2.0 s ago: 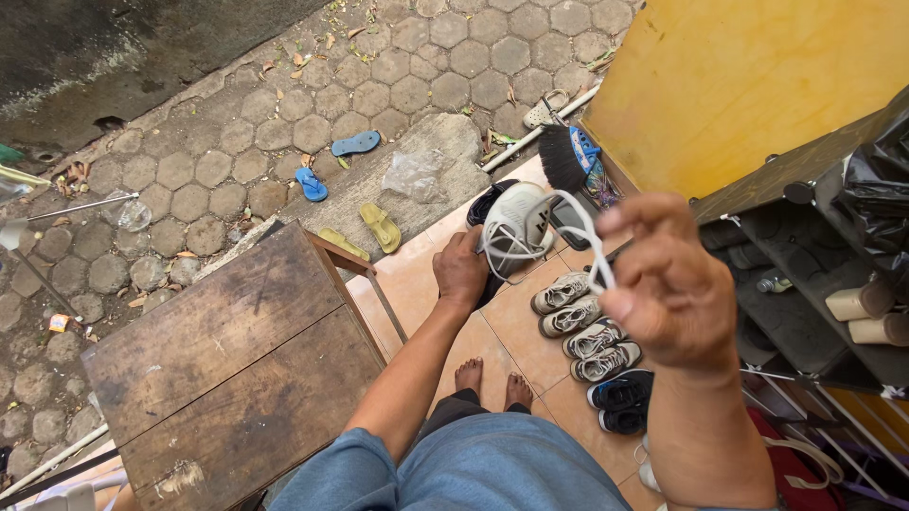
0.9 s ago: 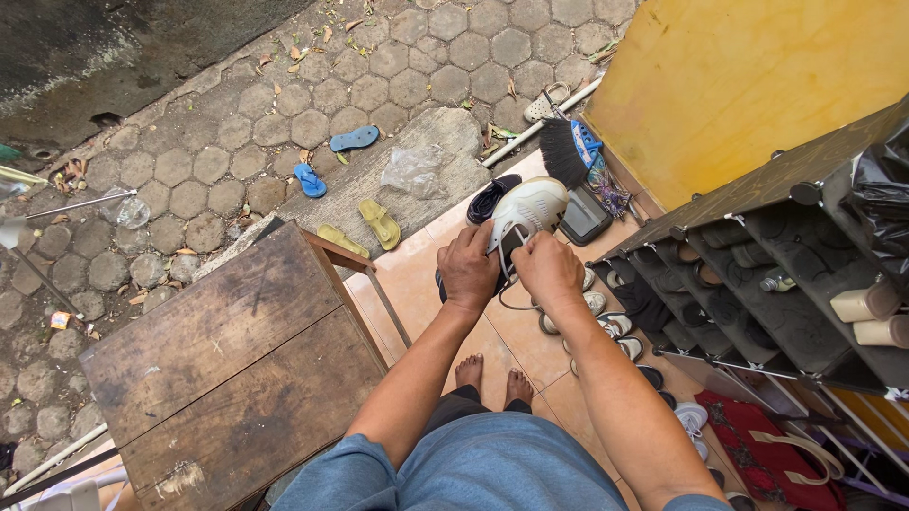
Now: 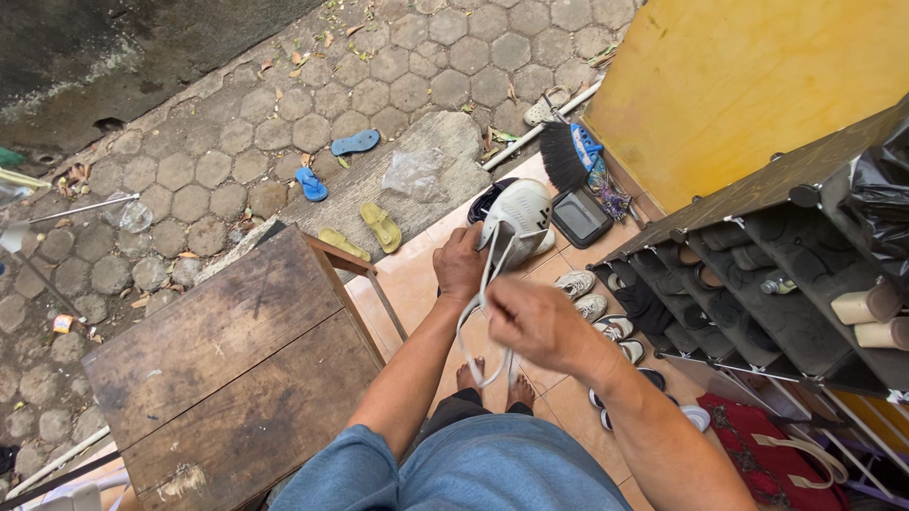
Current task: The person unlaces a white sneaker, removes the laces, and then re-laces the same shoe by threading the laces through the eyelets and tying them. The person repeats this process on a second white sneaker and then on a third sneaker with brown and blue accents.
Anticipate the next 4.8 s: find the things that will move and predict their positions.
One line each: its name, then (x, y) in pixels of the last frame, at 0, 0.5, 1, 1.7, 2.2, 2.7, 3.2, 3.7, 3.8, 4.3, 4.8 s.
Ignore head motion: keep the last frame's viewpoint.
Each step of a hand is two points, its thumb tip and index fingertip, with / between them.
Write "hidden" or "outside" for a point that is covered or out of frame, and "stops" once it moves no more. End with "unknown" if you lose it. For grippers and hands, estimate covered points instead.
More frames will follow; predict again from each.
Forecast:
white and black sneaker: (511, 233) (513, 230) (518, 233) (523, 255) (536, 258) (523, 237) (525, 240) (530, 242) (528, 242) (533, 245) (538, 248)
left hand: (487, 244)/(480, 225) (491, 252)/(487, 228) (492, 254)/(492, 228) (501, 237)/(495, 244) (516, 256)/(509, 246) (518, 245)/(497, 233) (517, 244)/(502, 238) (525, 242)/(508, 239) (522, 244)/(505, 242) (518, 243)/(507, 241) (529, 249)/(516, 241)
right hand: (491, 310)/(499, 304) (510, 245)/(539, 229) (510, 255)/(523, 260) (519, 255)/(536, 271) (512, 241)/(524, 253) (527, 245)/(536, 230) (529, 248)/(528, 241) (531, 247)/(541, 242) (533, 251)/(544, 248) (532, 256)/(537, 250) (555, 260)/(555, 251)

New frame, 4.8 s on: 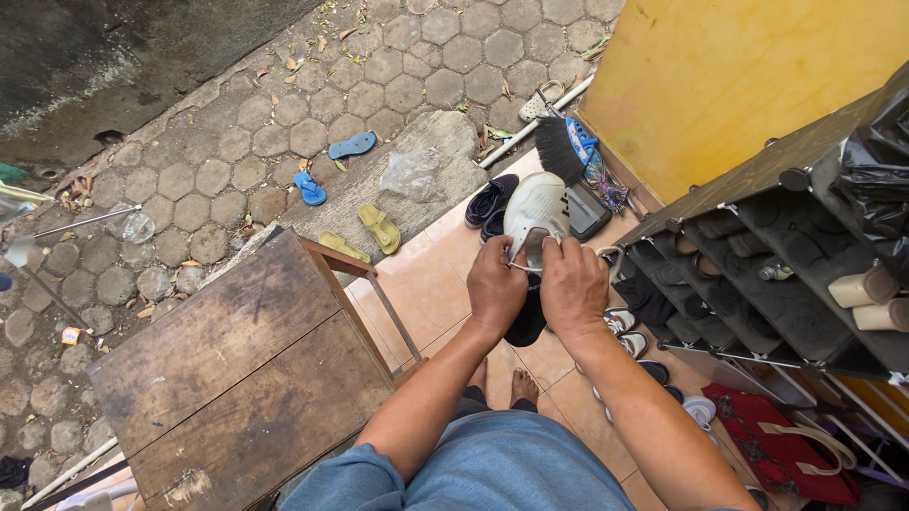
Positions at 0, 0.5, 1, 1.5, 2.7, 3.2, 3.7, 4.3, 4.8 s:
white and black sneaker: (531, 247) (527, 244) (532, 248) (528, 278) (532, 271) (532, 260) (527, 252) (529, 252) (536, 250)
left hand: (522, 249)/(510, 241) (520, 250)/(508, 242) (518, 240)/(510, 238) (530, 265)/(513, 251) (502, 286)/(504, 273) (506, 271)/(503, 266) (505, 262)/(495, 254) (529, 268)/(531, 276) (516, 263)/(518, 264)
right hand: (549, 258)/(549, 250) (545, 260)/(538, 248) (526, 287)/(533, 265) (542, 255)/(539, 264) (556, 258)/(554, 261) (546, 244)/(547, 246) (547, 234)/(544, 238) (543, 238)/(539, 240) (532, 247)/(531, 246)

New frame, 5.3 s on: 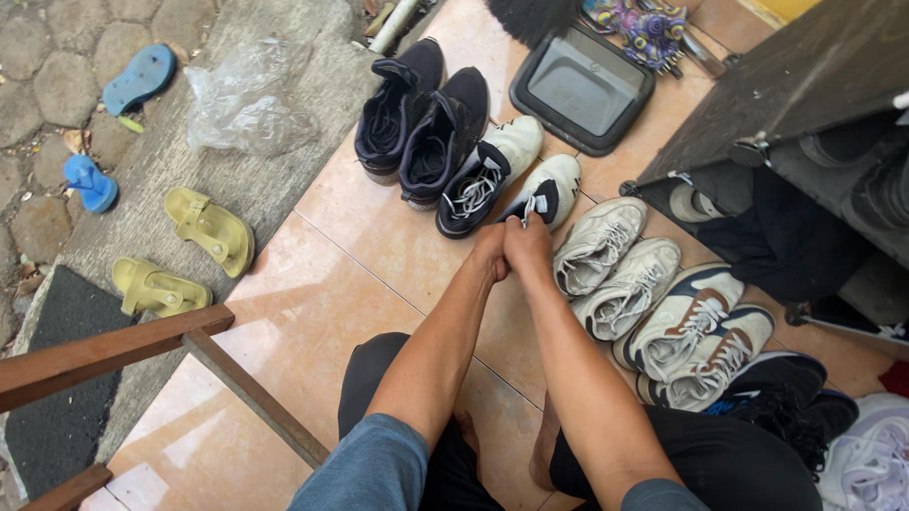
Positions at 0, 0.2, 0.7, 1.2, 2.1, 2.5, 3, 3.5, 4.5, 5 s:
white and black sneaker: (540, 203) (538, 201) (544, 209) (557, 216) (543, 239) stops
worn off-white sneaker: (598, 246) (598, 246) (598, 246) (598, 246) (607, 288) (687, 277) (906, 460) (732, 319) (843, 434) (721, 295)
left hand: (516, 223)/(523, 228) (506, 209)/(519, 217) (519, 227)/(527, 242) (546, 243)/(544, 226) (568, 304)/(564, 290) (645, 367)/(605, 277) outside/(650, 397) outside/(599, 347) outside/(598, 394) outside/(630, 372)
right hand: (514, 210)/(529, 208) (523, 222)/(519, 233) (547, 246)/(526, 240) (615, 280)/(622, 276) (629, 304)/(630, 301) (757, 346)/(755, 327) unknown

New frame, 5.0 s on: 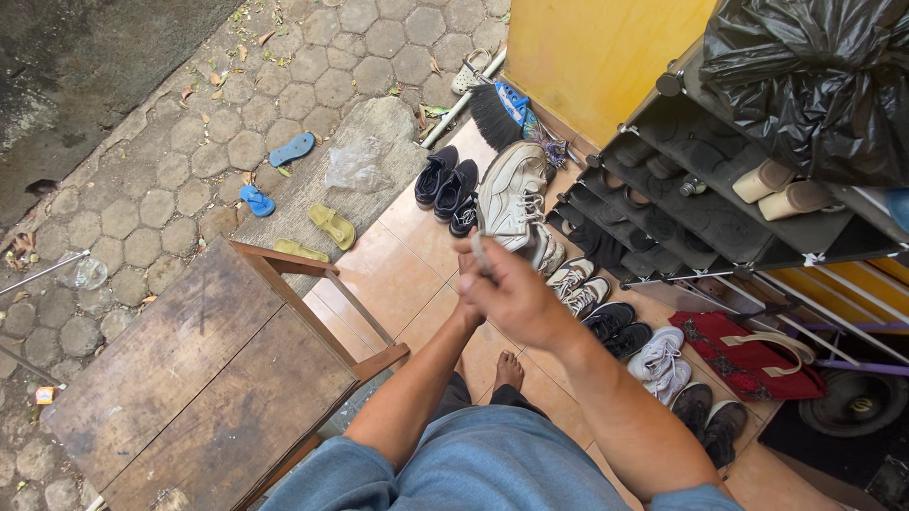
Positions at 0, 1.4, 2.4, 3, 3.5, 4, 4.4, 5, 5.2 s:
worn off-white sneaker: (511, 206) (520, 238) (506, 235) (506, 233) (503, 228) (501, 230) (502, 231) (492, 216) (496, 210)
left hand: (496, 254)/(489, 232) (481, 278)/(490, 237) (477, 260)/(477, 232) (479, 259)/(481, 224) (479, 258)/(480, 218) (469, 260)/(476, 221) (473, 257)/(480, 221) (466, 248)/(467, 212) (468, 247)/(469, 206)
right hand: (461, 279)/(452, 260) (532, 242)/(521, 241) (525, 230)/(534, 225) (511, 231)/(513, 226) (507, 238)/(495, 224) (532, 210)/(529, 199) (504, 225)/(504, 220) (546, 215)/(541, 212) (458, 338)/(439, 319)

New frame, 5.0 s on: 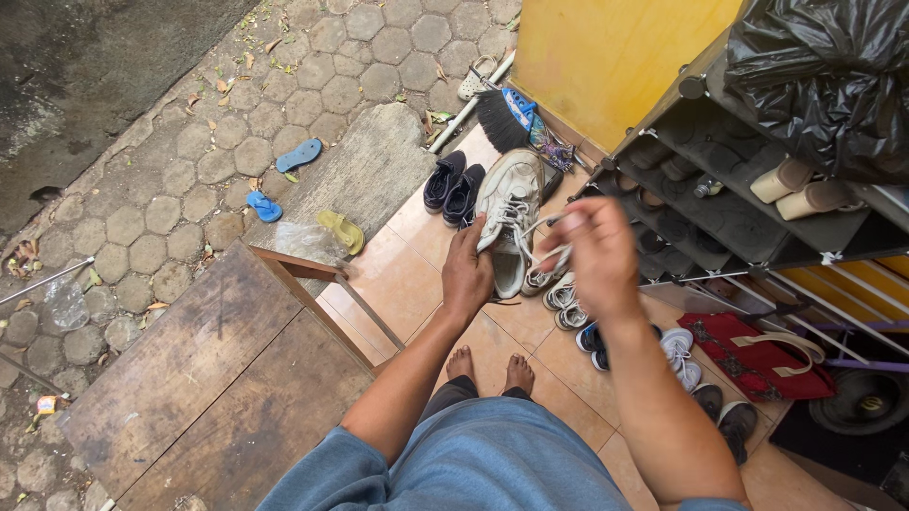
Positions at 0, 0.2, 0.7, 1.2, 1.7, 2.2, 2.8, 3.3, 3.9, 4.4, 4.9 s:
worn off-white sneaker: (507, 220) (511, 214) (521, 216) (516, 218) (526, 225) (525, 224) (540, 234) (545, 245) stops
left hand: (482, 252)/(483, 216) (483, 251)/(484, 210) (497, 259)/(496, 217) (488, 256)/(491, 214) (493, 262)/(501, 220) (496, 263)/(504, 222) (499, 260)/(511, 229) (528, 264)/(526, 261) (524, 260)/(523, 255) stops
right hand: (567, 218)/(562, 215) (486, 341)/(467, 322) (512, 262)/(522, 266) (536, 260)/(536, 265) (573, 235)/(575, 227) (533, 250)/(537, 240) (547, 248)/(548, 252) (549, 243)/(549, 239) (565, 213)/(563, 209) (549, 232)/(546, 228) (545, 249)/(537, 240)

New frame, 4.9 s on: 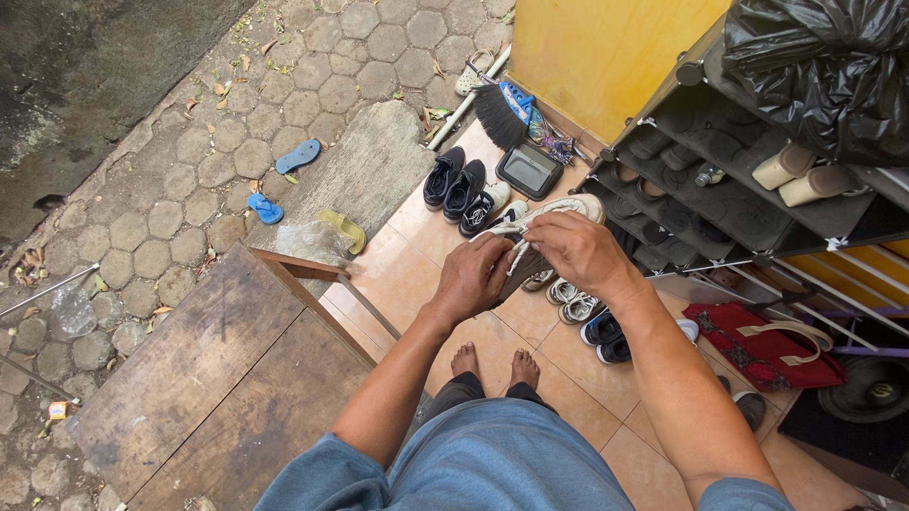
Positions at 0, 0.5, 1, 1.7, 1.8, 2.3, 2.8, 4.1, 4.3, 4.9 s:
worn off-white sneaker: (537, 241) (526, 239) (536, 229) (536, 241) (534, 247) (527, 243) (523, 235) (514, 236) (506, 230) (524, 234)
left hand: (514, 256)/(510, 252) (506, 254)/(505, 248) (528, 264)/(524, 253) (504, 254)/(516, 233) (507, 257)/(511, 233) (508, 262)/(507, 246) (504, 259)/(506, 238) (496, 255)/(490, 244) (491, 243)/(483, 235) (507, 250)/(499, 240)
right hand: (538, 244)/(530, 234) (543, 289)/(532, 282) (526, 224)/(537, 224) (536, 248)/(536, 249) (540, 246)/(538, 247) (520, 233)/(525, 234) (522, 240)/(514, 225) (516, 275)/(505, 275) (479, 374)/(456, 354) (529, 253)/(531, 248)

